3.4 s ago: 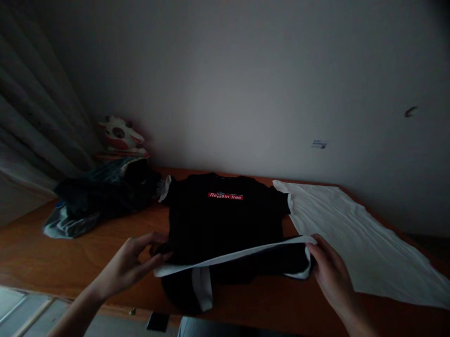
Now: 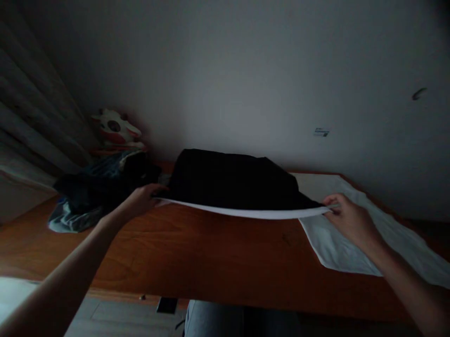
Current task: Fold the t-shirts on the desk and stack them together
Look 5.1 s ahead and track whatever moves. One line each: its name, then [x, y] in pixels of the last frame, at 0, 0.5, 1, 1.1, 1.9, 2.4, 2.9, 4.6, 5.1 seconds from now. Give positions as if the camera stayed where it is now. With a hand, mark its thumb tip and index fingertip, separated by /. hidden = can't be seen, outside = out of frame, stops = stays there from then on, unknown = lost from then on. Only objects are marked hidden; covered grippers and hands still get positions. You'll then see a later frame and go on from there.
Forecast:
black t-shirt with white trim and red logo: [236, 185] [231, 205] [234, 203] [232, 205] [234, 213] [232, 213] [230, 235] [228, 214] [227, 242]
left hand: [158, 197]/[167, 191] [148, 233]/[158, 228] unknown
right hand: [325, 210]/[323, 205] [312, 234]/[309, 234] [328, 241]/[320, 233] [328, 246]/[317, 237] [329, 266]/[314, 258] [318, 256]/[304, 257] [309, 274]/[305, 267] [308, 208]/[304, 210] [317, 258]/[325, 261]

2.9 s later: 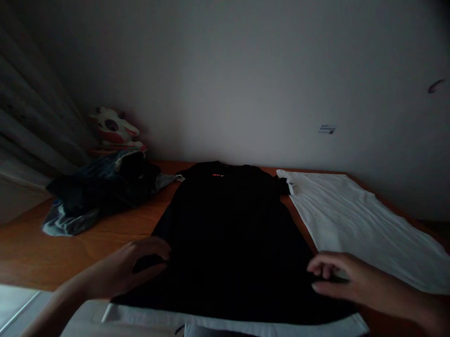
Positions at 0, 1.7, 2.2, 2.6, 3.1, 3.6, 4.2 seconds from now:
black t-shirt with white trim and red logo: [231, 239] [229, 217] [228, 246] [231, 245] [233, 238] stops
left hand: [158, 267]/[167, 261] [151, 204]/[154, 204] [140, 241]/[143, 239] [211, 210]/[207, 199] [215, 205]/[209, 193] [216, 205]/[210, 192] [197, 192]/[197, 188]
right hand: [317, 283]/[312, 275] [315, 211]/[311, 213] [326, 265]/[333, 267] [285, 204]/[296, 212] [311, 189]/[318, 185] [315, 222]/[317, 207] [263, 200]/[268, 192]

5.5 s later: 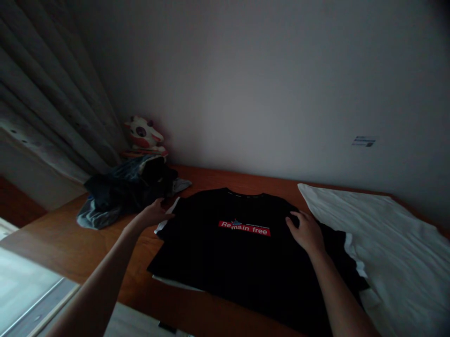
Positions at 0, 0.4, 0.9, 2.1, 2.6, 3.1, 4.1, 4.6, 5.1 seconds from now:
right hand: [288, 217]/[290, 213] [288, 218]/[290, 213] [286, 217]/[284, 213] [233, 225]/[229, 221] [234, 227]/[229, 221] [229, 230]/[224, 224] [231, 227]/[229, 224] [295, 219]/[294, 216] [327, 233]/[339, 234]

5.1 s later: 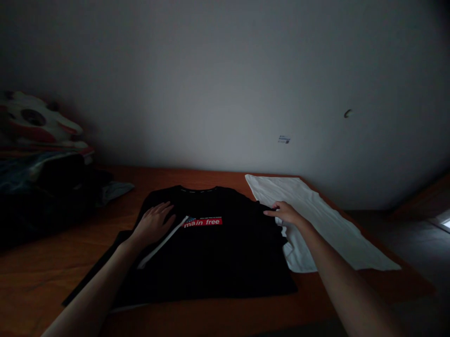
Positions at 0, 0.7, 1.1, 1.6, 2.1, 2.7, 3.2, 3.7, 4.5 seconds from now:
black t-shirt with white trim and red logo: [200, 248] [199, 249] [200, 249] [196, 247] [191, 250] [190, 248] [186, 246] [185, 247] [190, 248]
left hand: [173, 216]/[174, 208] [173, 216]/[173, 207] [173, 216]/[173, 207] [173, 216]/[173, 207] [173, 216]/[173, 207] [228, 199]/[226, 193] [235, 194]/[232, 191] [229, 206]/[227, 194] [229, 218]/[221, 205]
right hand: [265, 212]/[272, 211] [271, 209]/[274, 210] [273, 207]/[277, 210] [242, 209]/[238, 207] [257, 249]/[245, 233] [261, 247]/[251, 237] [265, 245]/[253, 233] [257, 245]/[252, 237] [261, 246]/[251, 237]

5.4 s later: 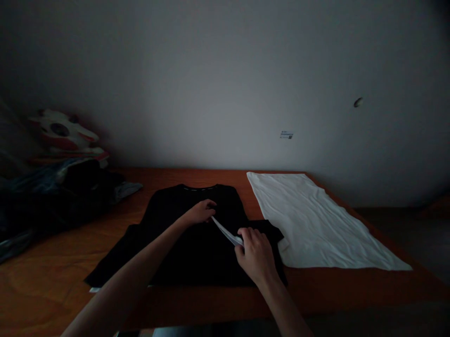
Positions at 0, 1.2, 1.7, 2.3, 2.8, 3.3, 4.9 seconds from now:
black t-shirt with white trim and red logo: [195, 242] [196, 243] [197, 211] [195, 211] [195, 208] [196, 211] [188, 225]
left hand: [213, 212]/[216, 207] [160, 190]/[157, 190] [153, 195]/[152, 194] [131, 242]/[137, 235] [127, 223]/[138, 220] [132, 236]/[139, 239] [90, 231]/[86, 243]
right hand: [242, 243]/[238, 238] [225, 194]/[228, 191] [233, 192]/[235, 190] [256, 234]/[257, 228] [256, 198]/[265, 212] [253, 239]/[247, 235] [271, 224]/[275, 224]

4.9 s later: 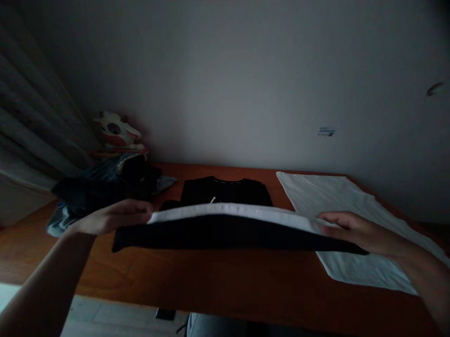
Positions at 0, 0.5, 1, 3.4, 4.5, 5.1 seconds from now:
black t-shirt with white trim and red logo: [232, 220] [238, 250] [234, 206] [230, 238] [223, 223] [222, 224]
left hand: [152, 216]/[146, 226] [163, 193]/[161, 197] [176, 203]/[170, 208] [182, 190]/[175, 189] [148, 254]/[139, 258] [155, 238]/[149, 241]
right hand: [324, 229]/[323, 229] [310, 225]/[314, 213] [284, 211]/[289, 222] [278, 197]/[282, 198] [294, 245]/[298, 252] [291, 247]/[299, 259]

